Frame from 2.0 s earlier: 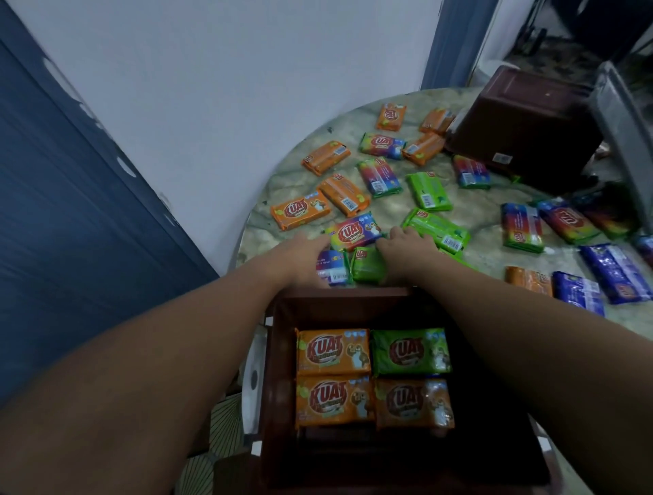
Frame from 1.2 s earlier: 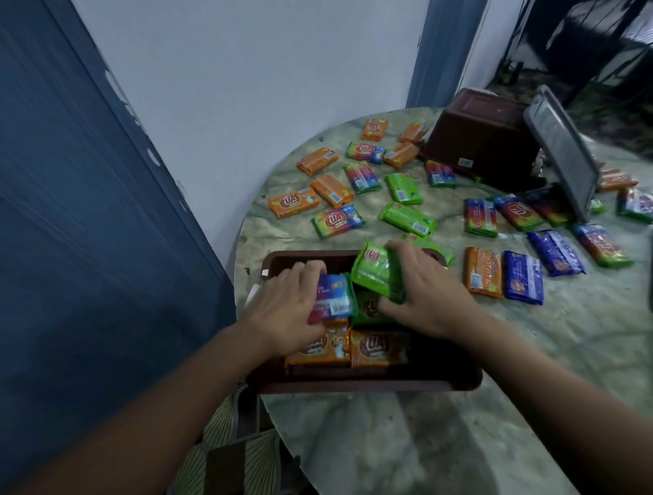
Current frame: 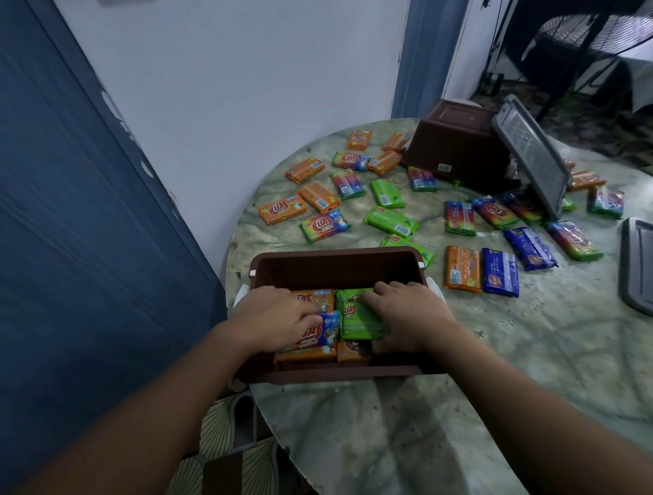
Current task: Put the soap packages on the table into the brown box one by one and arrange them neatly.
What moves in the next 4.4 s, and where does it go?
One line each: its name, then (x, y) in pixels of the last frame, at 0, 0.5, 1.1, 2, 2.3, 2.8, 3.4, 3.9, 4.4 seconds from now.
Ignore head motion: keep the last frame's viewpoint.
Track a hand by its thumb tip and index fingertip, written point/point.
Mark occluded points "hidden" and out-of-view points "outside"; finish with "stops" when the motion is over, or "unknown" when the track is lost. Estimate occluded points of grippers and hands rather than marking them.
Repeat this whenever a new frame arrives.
brown plastic box: (340, 314) (340, 314) (340, 314) (340, 314) (340, 314) (337, 312) (328, 284) stops
rainbow soap package: (309, 332) (307, 330) (307, 338) (308, 338) (306, 340) (304, 309) stops
green soap package: (363, 316) (363, 320) (361, 319) (364, 337) (364, 337) (360, 329) stops
rainbow soap package: (324, 226) (324, 226) (324, 226) (324, 226) (324, 226) (324, 226) (324, 226) (324, 226) (343, 222)
left hand: (322, 309)/(325, 301) (310, 346)/(318, 305) (307, 360)/(311, 320) (318, 355)/(313, 319) (325, 339)/(314, 307) (288, 268)/(269, 253) (290, 235)/(296, 208) (306, 237)/(295, 210) (346, 205)/(339, 208)
right hand: (366, 345)/(359, 293) (364, 347)/(360, 296) (358, 325)/(353, 299) (360, 319)/(349, 309) (353, 320)/(347, 302) (372, 270)/(382, 245) (383, 258)/(397, 245) (384, 258)/(400, 250) (389, 222)/(399, 235)

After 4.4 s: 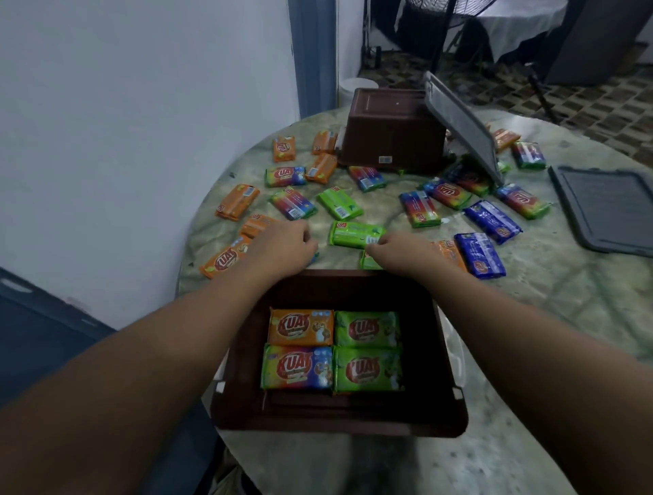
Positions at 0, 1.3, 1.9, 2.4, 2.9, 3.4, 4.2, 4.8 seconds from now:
brown plastic box: (340, 354) (340, 354) (340, 354) (340, 354) (340, 354) (340, 354) (337, 355) (297, 335)
rainbow soap package: (311, 255) (303, 247) (305, 332) (307, 327) (308, 326) (304, 325) (237, 318) (237, 318)
green soap package: (375, 260) (365, 265) (366, 321) (364, 323) (362, 313) (361, 321) (295, 303) (295, 303)
left hand: (314, 241)/(306, 244) (315, 277)/(296, 220) (317, 354)/(318, 286) (315, 338)/(316, 308) (310, 338)/(318, 309) (309, 333)/(316, 310) (304, 294)/(287, 255) (246, 283)/(234, 266)
right hand: (368, 245)/(379, 253) (350, 296)/(373, 244) (362, 352)/(365, 295) (358, 351)/(364, 297) (366, 305)/(367, 289) (350, 330)/(347, 292) (364, 295)/(370, 256) (313, 274)/(314, 257)

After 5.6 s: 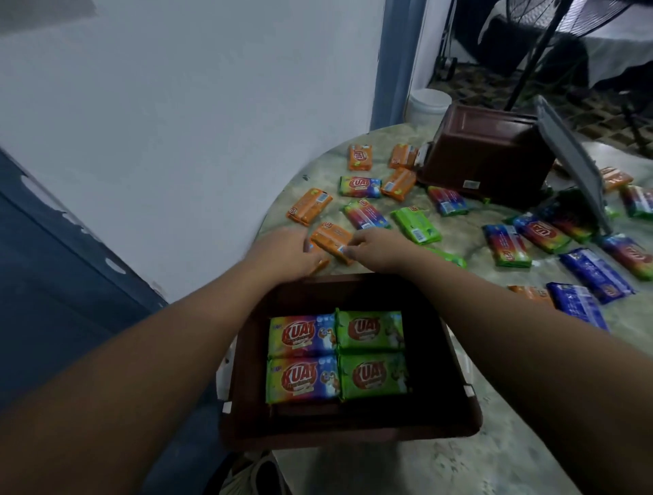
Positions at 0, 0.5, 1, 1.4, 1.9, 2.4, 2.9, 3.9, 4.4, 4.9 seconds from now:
brown plastic box: (349, 361) (349, 361) (349, 361) (349, 361) (349, 361) (349, 361) (349, 361) (349, 361) (347, 365) (357, 348)
orange soap package: (311, 260) (308, 257) (311, 258) (306, 213) (318, 351) (313, 373) (311, 377) (311, 375) (350, 330) (350, 330)
orange soap package: (336, 241) (332, 239) (339, 253) (350, 212) (375, 327) (372, 358) (369, 362) (370, 370) (419, 353) (419, 353)
left hand: (324, 251)/(307, 253) (318, 281)/(305, 252) (319, 278)/(299, 248) (322, 237)/(291, 204) (326, 384)/(324, 323) (323, 403)/(323, 338) (319, 407)/(324, 350) (321, 402)/(329, 345) (323, 344)/(302, 299) (301, 280)/(287, 270)
right hand: (344, 248)/(351, 253) (341, 259)/(339, 247) (333, 281)/(356, 246) (338, 236)/(365, 209) (373, 366)/(382, 310) (377, 391)/(377, 334) (370, 387)/(365, 342) (359, 380)/(347, 336) (370, 312)/(368, 275) (401, 289)/(401, 270)

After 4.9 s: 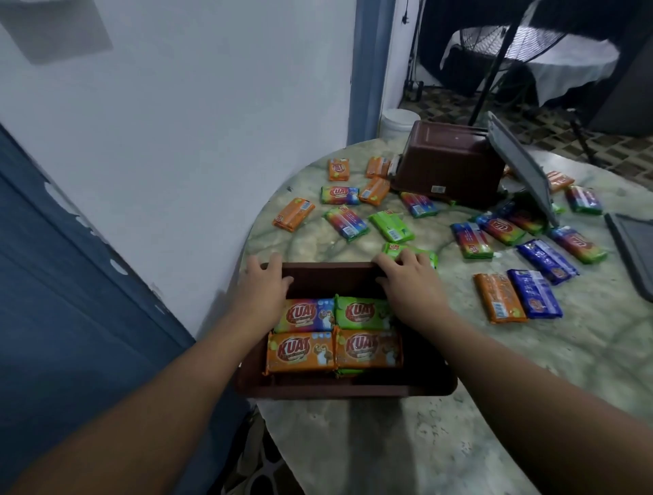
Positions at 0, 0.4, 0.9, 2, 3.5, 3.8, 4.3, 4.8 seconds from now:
brown plastic box: (343, 331) (379, 310) stops
rainbow soap package: (347, 223) (347, 223) (347, 223) (354, 233) (357, 279) stops
green soap package: (410, 255) (410, 255) (410, 255) (401, 257) (403, 292) (403, 294) (405, 286) (402, 293)
left hand: (290, 275)/(277, 267) (345, 252)/(335, 238) (348, 256)/(339, 235) (339, 233)/(359, 214) (361, 278)/(366, 264) (361, 284)/(368, 257) (355, 293)/(363, 274) (355, 293)/(363, 275)
right hand: (379, 278)/(379, 262) (427, 272)/(430, 258) (423, 267)/(430, 260) (405, 269)/(408, 247) (394, 309)/(408, 267) (395, 309)/(405, 270) (414, 271)/(415, 266) (395, 296)/(401, 263)

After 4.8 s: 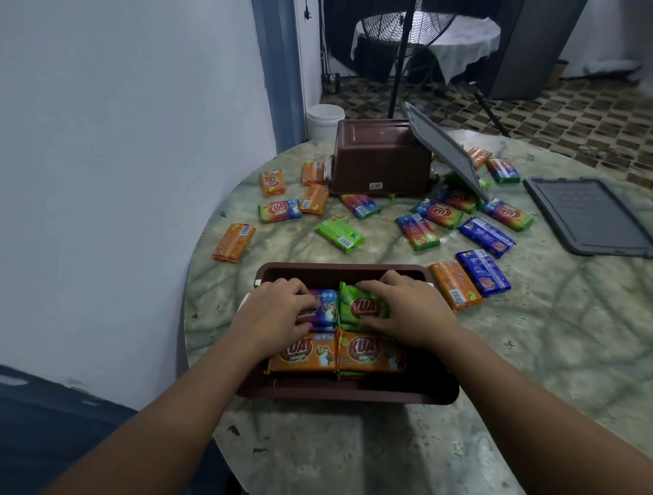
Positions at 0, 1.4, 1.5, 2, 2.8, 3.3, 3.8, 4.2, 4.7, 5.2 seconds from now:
brown plastic box: (346, 334) (339, 327) (329, 322) (302, 307) stops
rainbow soap package: (311, 307) (268, 289) stops
green soap package: (364, 307) (319, 282) stops
orange soap package: (235, 242) (235, 242) (235, 242) (235, 242) (239, 235) (255, 240) (258, 199) (270, 264) (273, 315) (275, 308)
green soap package: (341, 234) (341, 234) (341, 234) (341, 234) (331, 230) (327, 237) (312, 203) (324, 263) (324, 303) (327, 308)
left hand: (317, 321)/(321, 299) (301, 272)/(289, 261) (290, 269)/(278, 259) (274, 260)/(256, 261) (252, 249)/(229, 232) (259, 258)/(240, 235) (274, 214)/(244, 194) (281, 288)/(262, 246) (280, 335)/(279, 287) (280, 324)/(277, 287)
right hand: (358, 315)/(357, 277) (369, 265)/(366, 254) (357, 259)/(354, 250) (320, 247)/(328, 246) (315, 251)/(333, 226) (321, 252)/(338, 235) (299, 220)/(323, 194) (316, 286)/(331, 245) (321, 327)/(321, 278) (322, 331)/(320, 279)

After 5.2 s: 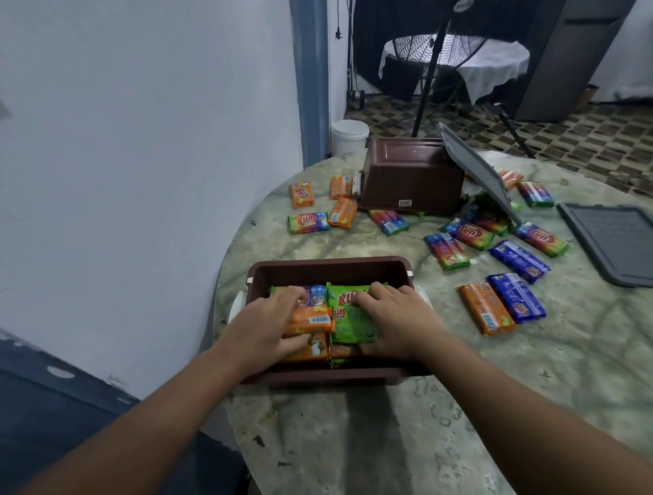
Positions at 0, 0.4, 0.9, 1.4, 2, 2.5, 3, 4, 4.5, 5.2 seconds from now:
brown plastic box: (332, 322) (332, 322) (332, 322) (332, 322) (332, 322) (332, 322) (333, 321) (463, 368) (466, 375) (466, 375)
orange soap package: (306, 319) (304, 332) (303, 335) (301, 335) (301, 336) (300, 335) (412, 361) stops
green soap package: (356, 324) (354, 323) (354, 323) (353, 303) (354, 327) (354, 332) (487, 396) stops
left hand: (312, 336)/(310, 299) (311, 316)/(312, 309) (309, 361)/(314, 311) (310, 360)/(308, 313) (312, 357)/(309, 311) (321, 353)/(307, 307) (273, 282)/(254, 276) (395, 299)/(384, 276) (482, 285)/(479, 280) (461, 304)/(478, 293)
right hand: (353, 346)/(351, 294) (354, 347)/(353, 294) (354, 348)/(353, 295) (352, 305)/(351, 292) (346, 340)/(343, 295) (350, 345)/(341, 284) (400, 287)/(406, 278) (560, 373)/(577, 367) (566, 321)/(562, 317) (515, 305)/(513, 295)

